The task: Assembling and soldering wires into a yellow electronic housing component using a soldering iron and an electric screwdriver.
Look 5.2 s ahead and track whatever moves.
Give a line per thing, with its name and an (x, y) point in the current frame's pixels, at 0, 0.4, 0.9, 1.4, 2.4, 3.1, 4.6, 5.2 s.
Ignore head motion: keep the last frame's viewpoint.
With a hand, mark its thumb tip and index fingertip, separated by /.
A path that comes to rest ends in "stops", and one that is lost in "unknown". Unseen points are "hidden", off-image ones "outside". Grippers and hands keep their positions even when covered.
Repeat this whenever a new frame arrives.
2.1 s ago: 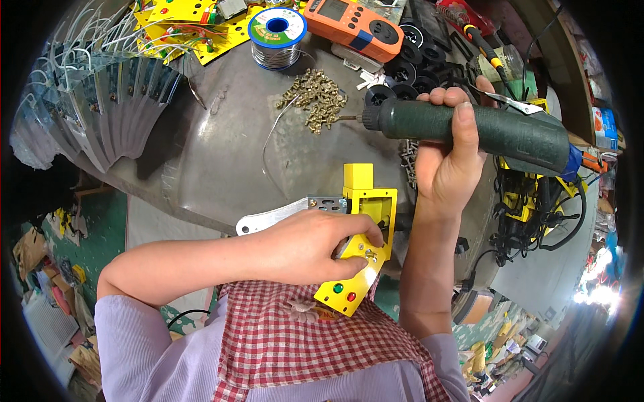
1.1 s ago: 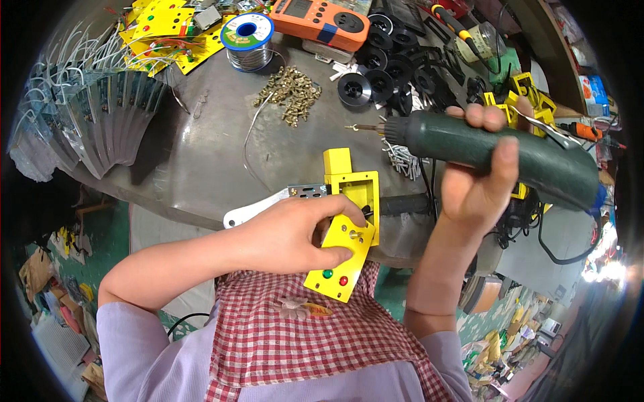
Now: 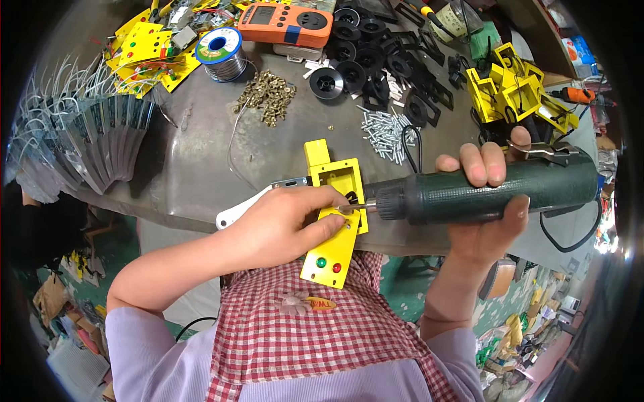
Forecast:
dark green electric screwdriver: (483, 191) (488, 211) (497, 234) (486, 238) (489, 255) (481, 238) (482, 257) (479, 274)
yellow cover plate with red and green lights: (332, 248) (327, 251) stops
small brass screw: (342, 208) (342, 212) (359, 220) (356, 228) (375, 228) (366, 232) (385, 232) (380, 230)
left hand: (336, 223)/(336, 213) (334, 222)/(338, 212) (323, 241)/(339, 219) (309, 248)/(342, 212) (308, 249)/(336, 230) (311, 252)/(340, 211) (314, 256)/(329, 220) (314, 253)/(341, 212)
right hand: (526, 215)/(515, 119) (522, 264)/(524, 141) (515, 299)/(546, 175) (495, 302)/(512, 177) (480, 307)/(507, 210) (492, 257)/(487, 188) (483, 285)/(491, 208) (455, 319)/(492, 261)

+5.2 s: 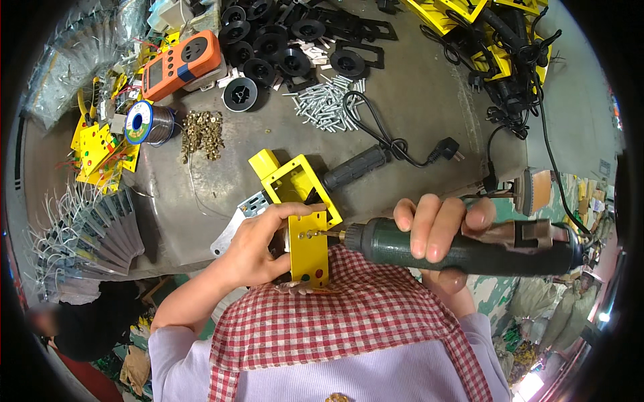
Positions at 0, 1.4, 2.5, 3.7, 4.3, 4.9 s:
dark green electric screwdriver: (463, 248) (450, 215) (438, 116) stops
yellow cover plate with red and green lights: (309, 249) (311, 247) (309, 210) (285, 211) (292, 212) (298, 205)
yellow housing with metal blade and black handle: (300, 189) (300, 189) (300, 189) (300, 193) (313, 185) (302, 199)
left hand: (304, 252)/(307, 208) (295, 246)/(306, 205) (305, 204)/(289, 154) (314, 256)/(320, 228) (327, 233)/(326, 219) (320, 237)/(278, 205)
right hand: (443, 305)/(477, 227) (461, 245)/(468, 167) (333, 242)/(329, 169) (358, 219)/(277, 174) (360, 211)/(274, 181) (354, 218)/(294, 181)

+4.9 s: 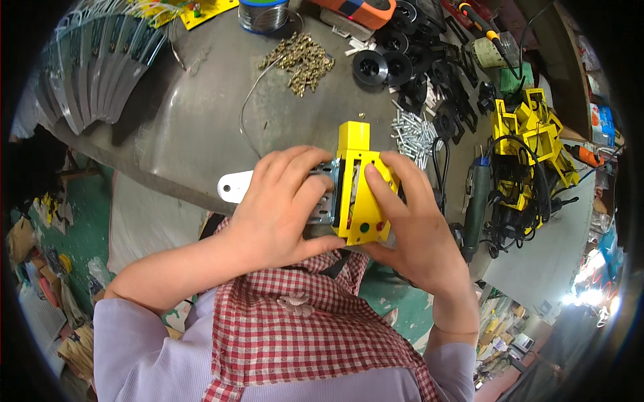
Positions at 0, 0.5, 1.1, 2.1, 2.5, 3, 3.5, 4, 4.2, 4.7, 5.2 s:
dark green electric screwdriver: (477, 206) (477, 206) (477, 206) (485, 198) (526, 222) (494, 138) (537, 181) (545, 210) (551, 222) (564, 246) (545, 213)
yellow cover plate with red and green lights: (369, 201) (368, 189) (371, 195) (366, 201) (366, 201) (366, 201) (366, 201) (366, 201) (366, 201) (367, 202) (350, 197)
small brass screw: hidden hidden hidden hidden hidden (364, 112) (388, 127) (395, 149) (398, 157) (422, 166) (404, 157)
left hand: (335, 240)/(326, 185) (342, 241)/(350, 183) (263, 169)/(283, 143) (320, 238)/(347, 189) (333, 242)/(353, 191) (331, 246)/(350, 192) (368, 150)/(382, 114) (374, 162)/(388, 146) (374, 172)/(389, 156) (366, 182)/(388, 151) (335, 250)/(357, 215)
right hand: (375, 241)/(365, 175) (361, 240)/(365, 155) (367, 238)/(381, 153) (470, 231)/(490, 214) (528, 269)/(554, 185) (476, 130)/(498, 107) (552, 224)/(564, 159) (557, 266)/(575, 184) (553, 278)/(578, 194) (535, 305)/(578, 225) (535, 255)/(561, 180)

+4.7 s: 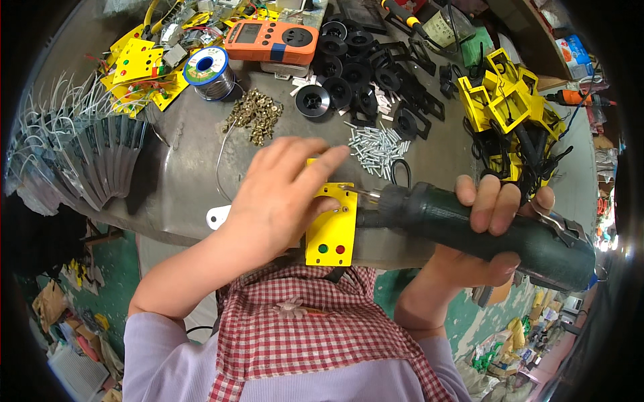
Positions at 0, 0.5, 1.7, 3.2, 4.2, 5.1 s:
dark green electric screwdriver: (485, 229) (473, 207) (423, 163) (577, 310) (492, 344) (572, 251)
open yellow housing with black handle and cord: hidden hidden hidden (543, 219) (528, 214) hidden
small brass screw: (345, 187) (339, 181) (281, 185) hidden hidden hidden
left hand: (329, 207)/(337, 176) (326, 269)/(337, 235) (341, 263)/(348, 237) (522, 210)/(532, 189) (552, 224)/(548, 209) (495, 119)/(483, 105)
right hand: (506, 290)/(547, 186) (493, 236)/(517, 143) (390, 228)/(371, 88) (572, 293)/(582, 284) (451, 339)/(475, 288) (560, 255)/(577, 199)

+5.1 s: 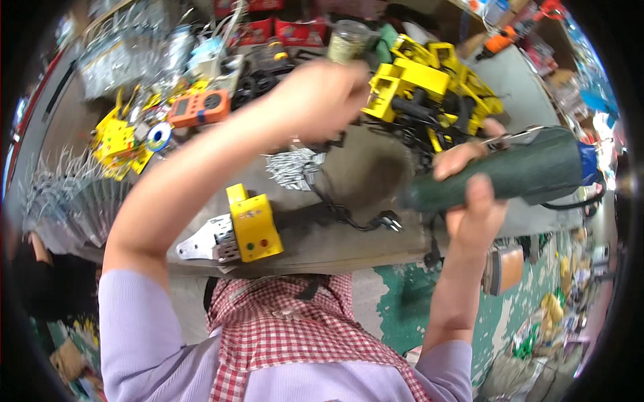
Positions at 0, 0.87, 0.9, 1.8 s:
dark green electric screwdriver: (503, 176) (314, 171) (314, 172) (286, 235)
left hand: (365, 101)/(356, 94) (203, 199)/(202, 192) (202, 198)/(201, 192) (231, 251)/(239, 242)
right hand: (470, 185)/(484, 118) (264, 193)/(302, 131) (262, 197)/(300, 132) (314, 284)/(323, 152)

